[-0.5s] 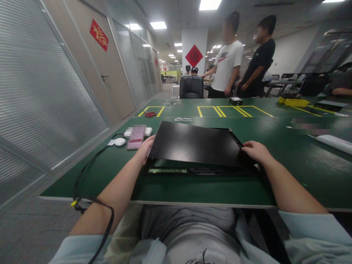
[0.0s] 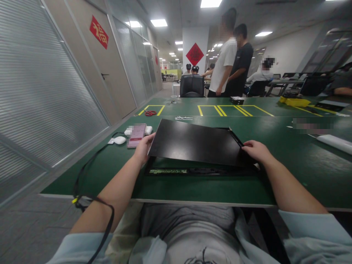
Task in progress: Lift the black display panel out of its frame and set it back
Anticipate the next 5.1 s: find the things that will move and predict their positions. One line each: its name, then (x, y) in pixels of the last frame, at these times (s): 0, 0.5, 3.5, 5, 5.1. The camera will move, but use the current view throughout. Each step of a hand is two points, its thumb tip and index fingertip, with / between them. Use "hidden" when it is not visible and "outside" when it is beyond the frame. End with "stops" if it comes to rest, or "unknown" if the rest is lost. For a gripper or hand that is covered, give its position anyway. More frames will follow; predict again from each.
black display panel: (198, 142) (198, 140) hidden (260, 132) (260, 132)

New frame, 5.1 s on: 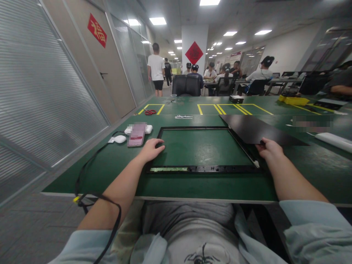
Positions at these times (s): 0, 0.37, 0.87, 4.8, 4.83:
black display panel: (259, 130) (257, 129) (257, 129) (191, 143) (191, 143)
left hand: (164, 147)/(165, 143) (164, 147)/(165, 144) (164, 147)/(165, 145) (144, 132)/(148, 132) (144, 132)/(148, 132)

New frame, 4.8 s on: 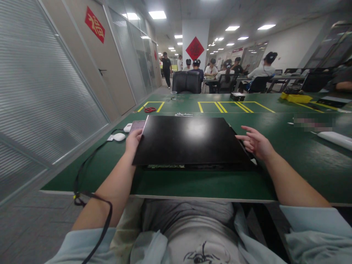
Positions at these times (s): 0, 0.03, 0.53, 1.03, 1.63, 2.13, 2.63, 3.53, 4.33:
left hand: (142, 130)/(147, 130) (143, 130)/(147, 130) (145, 136)/(152, 130) (154, 135)/(154, 131) (156, 138)/(157, 131) (159, 140)/(158, 134) stops
right hand: (245, 135)/(241, 129) (244, 135)/(241, 129) (243, 134)/(240, 132) (245, 133)/(243, 133) (244, 134)/(243, 133) (243, 134)/(241, 134) (241, 135)/(240, 135) (240, 138)/(239, 136) (238, 139)/(238, 136)

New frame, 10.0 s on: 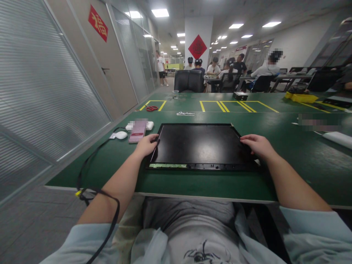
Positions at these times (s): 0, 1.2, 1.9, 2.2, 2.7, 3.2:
left hand: (156, 144)/(159, 135) (158, 143)/(160, 136) (157, 142)/(162, 140) (158, 140)/(161, 136) (159, 138)/(157, 132) (162, 134)/(154, 128)

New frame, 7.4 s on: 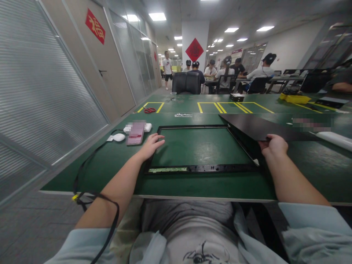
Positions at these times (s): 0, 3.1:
black display panel: (263, 127) (205, 136)
left hand: (163, 141)/(164, 138) (156, 134)/(159, 132)
right hand: (266, 137)/(270, 134) (251, 135)/(249, 131)

